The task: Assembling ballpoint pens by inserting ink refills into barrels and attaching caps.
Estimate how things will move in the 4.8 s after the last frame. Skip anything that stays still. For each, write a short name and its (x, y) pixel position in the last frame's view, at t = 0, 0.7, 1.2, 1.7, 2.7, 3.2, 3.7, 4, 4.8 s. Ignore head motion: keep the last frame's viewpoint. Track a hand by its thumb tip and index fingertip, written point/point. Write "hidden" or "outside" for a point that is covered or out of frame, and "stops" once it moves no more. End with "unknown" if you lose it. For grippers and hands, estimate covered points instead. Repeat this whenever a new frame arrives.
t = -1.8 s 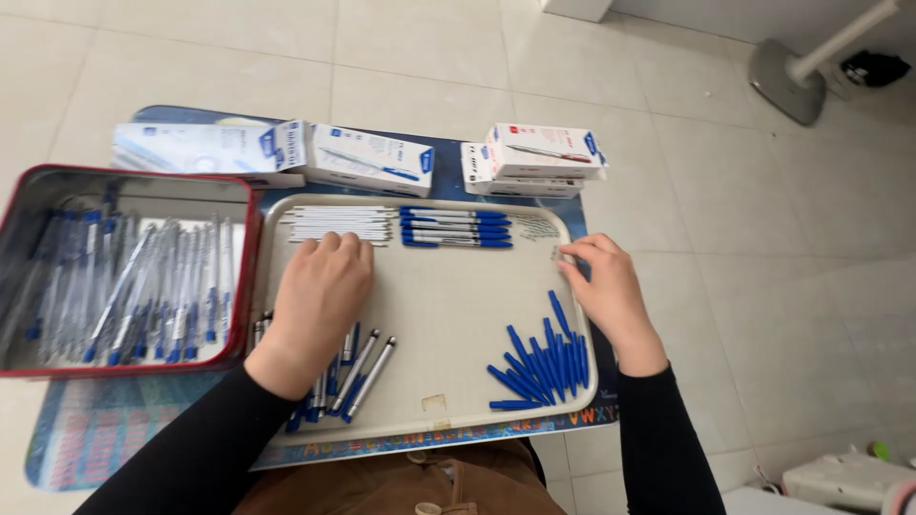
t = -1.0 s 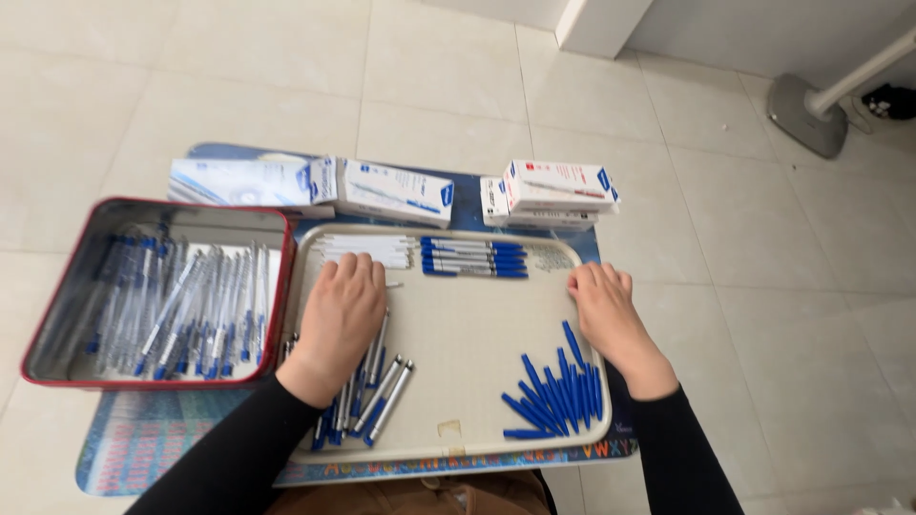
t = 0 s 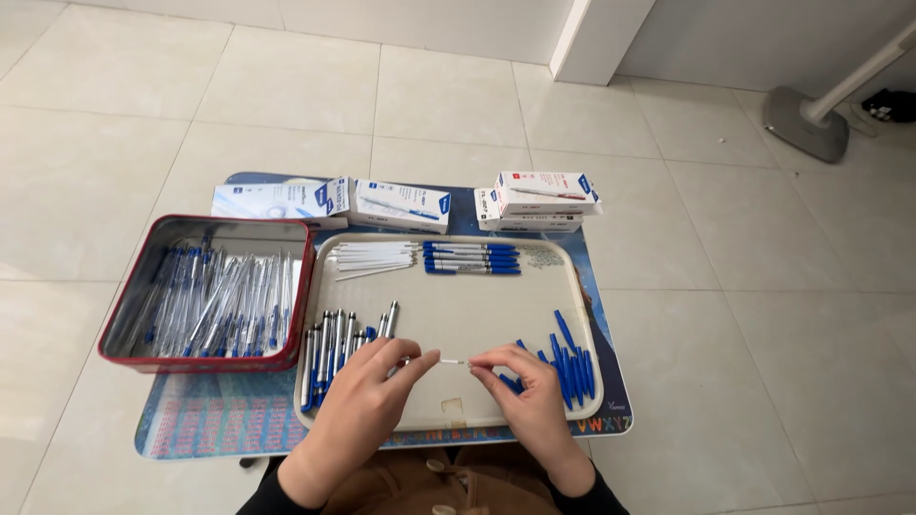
white ink refill: (432, 360) (432, 370) (442, 369) (438, 362) (443, 364) (459, 359) (474, 354) (469, 348) hidden
blue pen grip section: (525, 352) (525, 352) (527, 358) (512, 358) (483, 374) (482, 368) (512, 361) (510, 356) (482, 375)
silver pen barrel with blue clip: hidden hidden hidden hidden hidden hidden hidden (392, 355) (423, 370)
left hand: (397, 365)/(433, 353) (423, 380)/(448, 365) (418, 373)/(434, 363) (412, 360)/(430, 354) (401, 359)/(433, 357) (449, 405)/(458, 372) (417, 379)/(406, 376) (405, 360)/(398, 350) (435, 373)/(437, 367)
right hand: (471, 370)/(468, 365) (458, 381)/(455, 376) (531, 375)/(532, 367) (504, 359)/(501, 354) (473, 380)/(472, 373) (474, 377)/(470, 368) (505, 368)/(499, 354) (503, 361)/(494, 349) (477, 385)/(476, 369)

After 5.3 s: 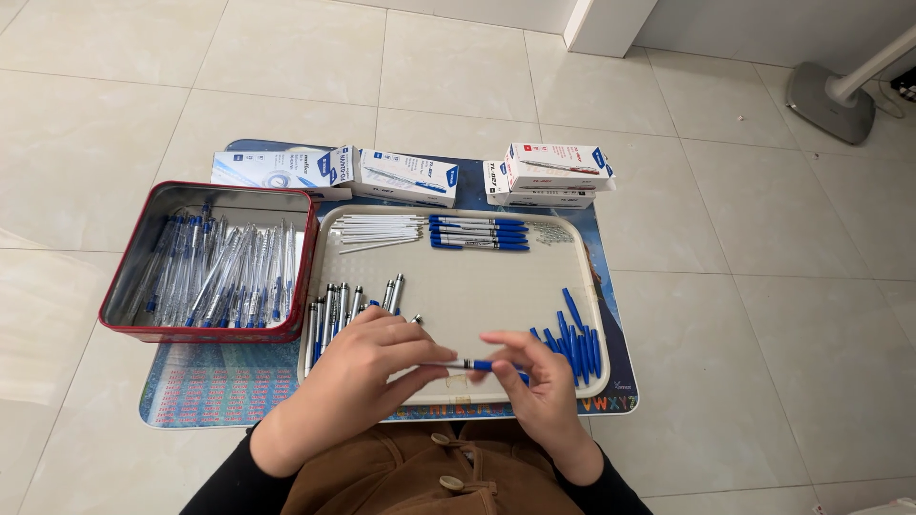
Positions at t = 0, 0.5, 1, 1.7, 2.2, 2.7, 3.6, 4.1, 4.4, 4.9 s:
blue pen grip section: (494, 368) (492, 366) (492, 367) (417, 367) (408, 367) (403, 355) (496, 218) (513, 224) stops
silver pen barrel with blue clip: (437, 363) (435, 363) (435, 363) (340, 340) (327, 340) (305, 337) (454, 219) (461, 220) stops
left hand: (448, 372)/(453, 361) (444, 367)/(447, 358) (447, 368)/(449, 360) (291, 313)/(380, 316) (276, 313)/(377, 297) (223, 325)/(376, 302) (273, 312)/(298, 235) (392, 306)/(390, 307) (407, 349)/(389, 340) (367, 260)/(374, 252)
right hand: (495, 367)/(480, 340) (484, 357)/(478, 388) (472, 367)/(466, 366) (451, 386)/(448, 368) (453, 381)/(447, 370) (441, 368)/(438, 345) (498, 227)/(486, 217) (553, 218)/(547, 208) (577, 250)/(576, 245) (551, 248)/(546, 239)

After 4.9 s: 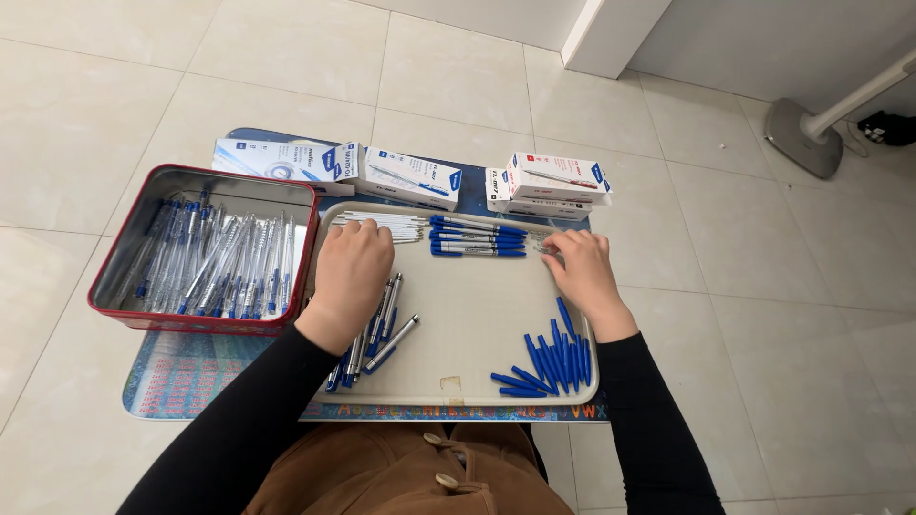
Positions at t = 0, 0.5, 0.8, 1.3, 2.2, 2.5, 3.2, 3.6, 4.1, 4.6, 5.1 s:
white ink refill: (381, 243) (391, 249) (386, 251) (384, 245) (486, 340) (482, 333) (484, 333) (483, 333) (479, 349) (470, 347) (473, 325)
blue pen grip section: (565, 318) (565, 318) (565, 318) (565, 318) (565, 318) (565, 318) (565, 318) (565, 318) (565, 318) (565, 316) (532, 331)
small metal spring: (541, 250) (533, 249) (533, 250) (535, 249) (528, 339) (522, 338) (521, 338) (517, 338) (503, 354) (489, 348) (493, 330)
left hand: (366, 257)/(374, 249) (362, 260)/(372, 257) (362, 252)/(364, 250) (365, 252)/(364, 247) (428, 335)/(454, 330) (417, 325)/(446, 324) (418, 328)/(445, 322) (417, 329)/(444, 323) (428, 350)/(453, 338) (430, 347)/(437, 352) (412, 315)/(446, 314)
right hand: (547, 256)/(543, 247) (540, 253)/(534, 248) (538, 254)/(533, 252) (541, 252)/(537, 249) (534, 343)/(527, 343) (530, 350)/(524, 342) (529, 347)/(524, 348) (528, 347)/(523, 348) (505, 359)/(504, 358) (555, 313)/(564, 308) (522, 336)/(522, 330)

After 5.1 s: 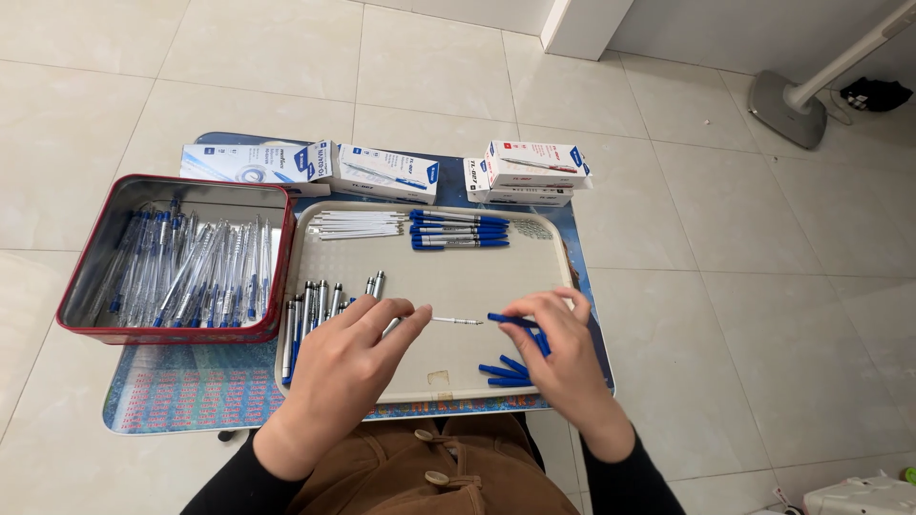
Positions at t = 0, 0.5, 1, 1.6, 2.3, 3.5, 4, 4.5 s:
white ink refill: (444, 319) (447, 321) (465, 327) (485, 334) (456, 334) hidden hidden hidden
blue pen grip section: (511, 320) (498, 328) (487, 351) (513, 345) (499, 339) (491, 361) stops
silver pen barrel with blue clip: hidden hidden hidden (389, 332) (392, 330) (431, 354) stops
left hand: (388, 313)/(422, 309) (400, 319)/(424, 308) (463, 375)/(487, 349) (382, 334)/(381, 342) (388, 323)/(413, 326) (439, 351)/(451, 345) (442, 355)/(455, 348) (445, 361)/(454, 351)
right hand: (503, 326)/(502, 320) (490, 333)/(491, 329) (475, 348)/(475, 343) (509, 350)/(500, 334) (490, 346)/(483, 331) (498, 354)/(472, 366) (481, 363)/(475, 361) (472, 369)/(472, 362)

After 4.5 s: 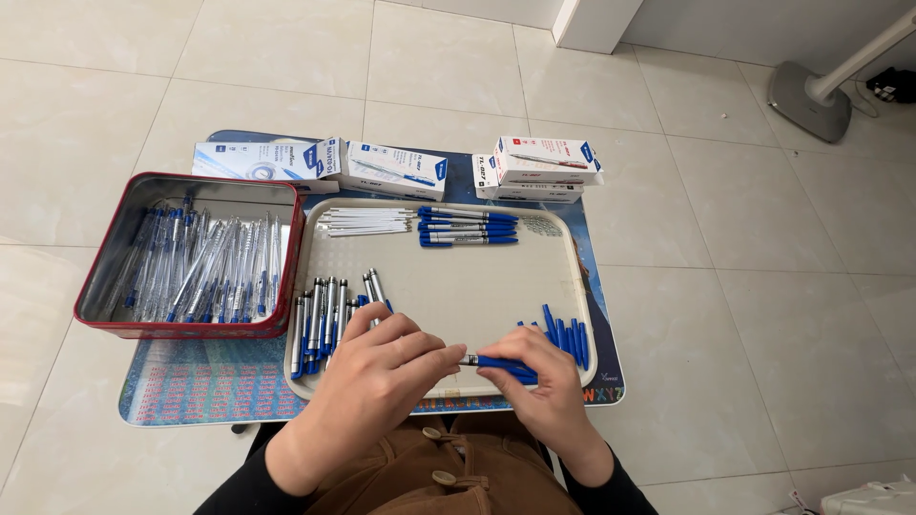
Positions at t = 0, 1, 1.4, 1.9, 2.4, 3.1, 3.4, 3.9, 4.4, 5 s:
blue pen grip section: (498, 362) (492, 369) (427, 359) (416, 359) (410, 362) (454, 318) (494, 223) (510, 216) (502, 223) (502, 223)
silver pen barrel with blue clip: (441, 358) (430, 367) (345, 350) (326, 345) (324, 348) (388, 319) (450, 216) stops
left hand: (450, 360)/(459, 349) (452, 389)/(432, 331) (294, 326)/(382, 322) (274, 319)/(364, 312) (274, 328)/(362, 317) (316, 327)/(382, 278) (314, 300)/(353, 259) (370, 271)/(376, 260) (366, 248)/(376, 238) (368, 245)/(370, 232)
right hand: (478, 368)/(478, 361) (476, 372)/(466, 387) (471, 375)/(458, 345) (482, 363)/(471, 345) (479, 357)/(469, 343) (429, 328)/(413, 309) (487, 226)/(480, 222) (507, 219)/(499, 207) (563, 241)/(558, 233) (538, 237)/(538, 237)

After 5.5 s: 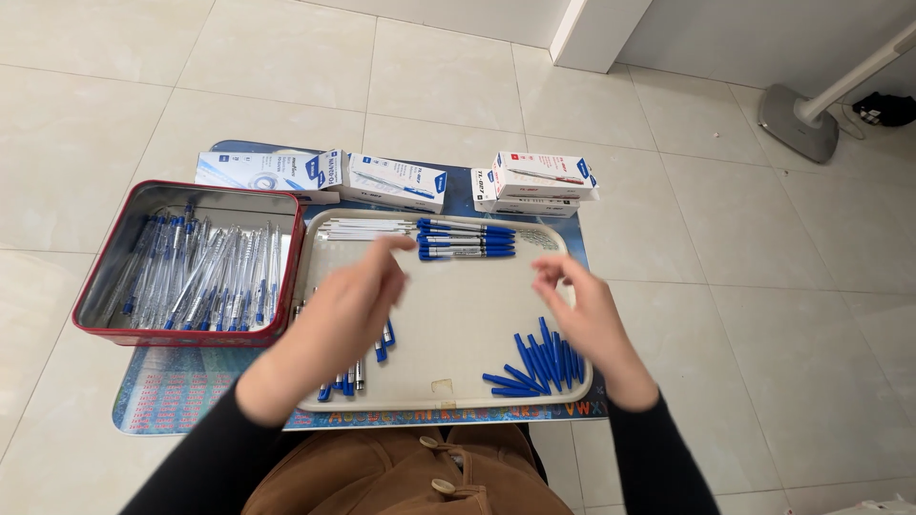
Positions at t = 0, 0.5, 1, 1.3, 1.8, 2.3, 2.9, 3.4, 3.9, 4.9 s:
white ink refill: (410, 282) (466, 346) (461, 359) (405, 337) (354, 323) (407, 337) (437, 348) (448, 351) (520, 329) (476, 336)
blue pen grip section: (524, 355) (524, 355) (524, 355) (524, 355) (524, 355) (522, 349) (501, 352) (490, 358) (515, 357) (517, 350)
silver pen barrel with blue clip: (386, 326) (386, 326) (386, 326) (386, 326) (386, 326) (386, 326) (386, 326) (386, 326) (402, 323) (421, 320)
small metal spring: (514, 281) (495, 347) (472, 359) (426, 330) (380, 308) (432, 330) (461, 349) (463, 354) hidden hidden
left hand: (390, 286)/(410, 252) (422, 346)/(448, 340) (426, 362)/(449, 353) (384, 350)/(384, 346) (342, 336)/(342, 334) (389, 345)/(388, 347) (403, 341)/(415, 346) (402, 345)/(425, 342) (419, 314)/(391, 311) (408, 327)/(402, 331)
right hand: (535, 285)/(532, 268) (501, 352)/(491, 345) (473, 366)/(468, 362) (484, 338)/(476, 328) (389, 315)/(399, 306) (518, 353)/(525, 352) (496, 356)/(493, 352) (486, 365)/(487, 359) (513, 361)/(518, 354) (506, 356)/(504, 339)

